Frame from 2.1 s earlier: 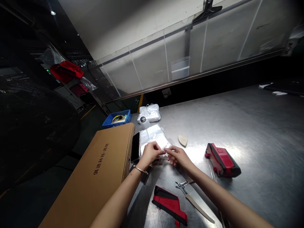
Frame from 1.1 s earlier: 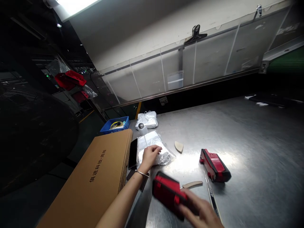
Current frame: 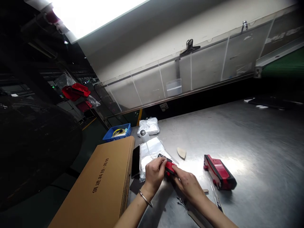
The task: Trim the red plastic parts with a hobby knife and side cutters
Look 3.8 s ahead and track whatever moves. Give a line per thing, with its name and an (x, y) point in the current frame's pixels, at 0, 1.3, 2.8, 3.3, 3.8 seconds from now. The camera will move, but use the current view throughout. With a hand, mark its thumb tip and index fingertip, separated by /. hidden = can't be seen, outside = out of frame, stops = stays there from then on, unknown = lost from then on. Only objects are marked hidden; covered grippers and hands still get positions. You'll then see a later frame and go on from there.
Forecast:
red and black plastic housing: (168, 168) (179, 179) (183, 187) (187, 183) (184, 180)
clear plastic bag: (157, 158) (176, 175) (188, 192) (192, 192) (188, 181)
left hand: (166, 158)/(168, 161) (162, 184)/(157, 177) (166, 196)/(160, 185) (185, 217)/(171, 198) unknown
right hand: (169, 175)/(168, 169) (191, 179)/(185, 175) (192, 198)/(188, 181) (199, 193)/(190, 178) (189, 201)/(187, 182)

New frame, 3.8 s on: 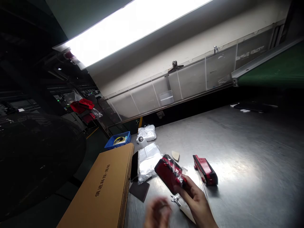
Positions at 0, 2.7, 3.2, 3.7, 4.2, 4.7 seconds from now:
red and black plastic housing: (170, 174) hidden hidden outside stops
red and black plastic housing: (205, 170) (205, 170) (203, 178) outside outside outside
clear plastic bag: (171, 174) hidden hidden outside stops
right hand: (173, 190)/(174, 177) (196, 203)/(204, 187) (202, 195)/(204, 180) unknown

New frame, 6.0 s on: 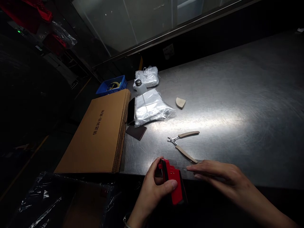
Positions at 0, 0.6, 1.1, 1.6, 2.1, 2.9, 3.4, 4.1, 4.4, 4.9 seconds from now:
hobby knife with cream handle: (209, 171) (211, 172) (214, 171) (218, 170) (213, 176) (218, 174) (217, 176) (225, 176) (218, 178) (224, 176)
right hand: (197, 176)/(186, 168) (196, 173)/(184, 169) (199, 172)/(185, 169) (201, 172)/(190, 165) (199, 176)/(186, 171) (203, 175)/(187, 170) (204, 175)/(188, 171) (207, 174)/(189, 164) (203, 176)/(187, 170) (207, 176)/(189, 170)

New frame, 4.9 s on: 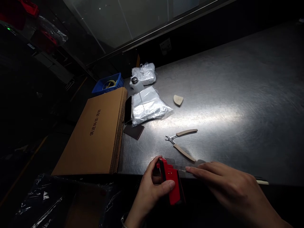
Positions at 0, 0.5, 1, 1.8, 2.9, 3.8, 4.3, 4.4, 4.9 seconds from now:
red and black plastic housing: (171, 181) (171, 181) (171, 181) (171, 181) (161, 161) (170, 166) (174, 172) (174, 173) (176, 174)
hobby knife with cream handle: (222, 175) (219, 149) (210, 175) (219, 181) (236, 150) stops
left hand: (173, 182)/(161, 157) (174, 183)/(161, 157) (174, 183)/(161, 157) (173, 183)/(161, 156) (153, 162)/(149, 146) (156, 181)/(163, 178) (166, 184)/(168, 180) (166, 185)/(168, 179) (165, 175)/(170, 182)
right hand: (205, 175)/(186, 170) (203, 146)/(196, 139) (198, 174)/(182, 169) (202, 181)/(184, 170) (174, 172)/(166, 154) (167, 180)/(170, 141) (169, 186)/(170, 148) (171, 187)/(171, 148) (177, 183)/(177, 151)

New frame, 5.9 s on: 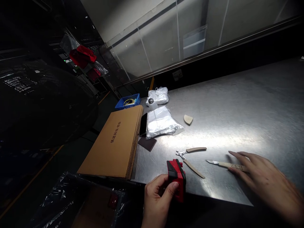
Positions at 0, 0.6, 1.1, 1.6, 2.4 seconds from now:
red and black plastic housing: (176, 180) (168, 178) (171, 179) (173, 178) (174, 177)
side cutters with beige handles: (189, 156) (190, 156) (202, 189) (205, 189) (207, 190)
left hand: (178, 181)/(180, 183) (168, 181)/(171, 181) (170, 182)/(175, 180) (171, 182)/(177, 182) (173, 181)/(178, 182)
right hand: (230, 166)/(225, 153) (188, 161)/(189, 155) (208, 195)/(196, 176) (213, 195)/(200, 178) (213, 196)/(200, 177)

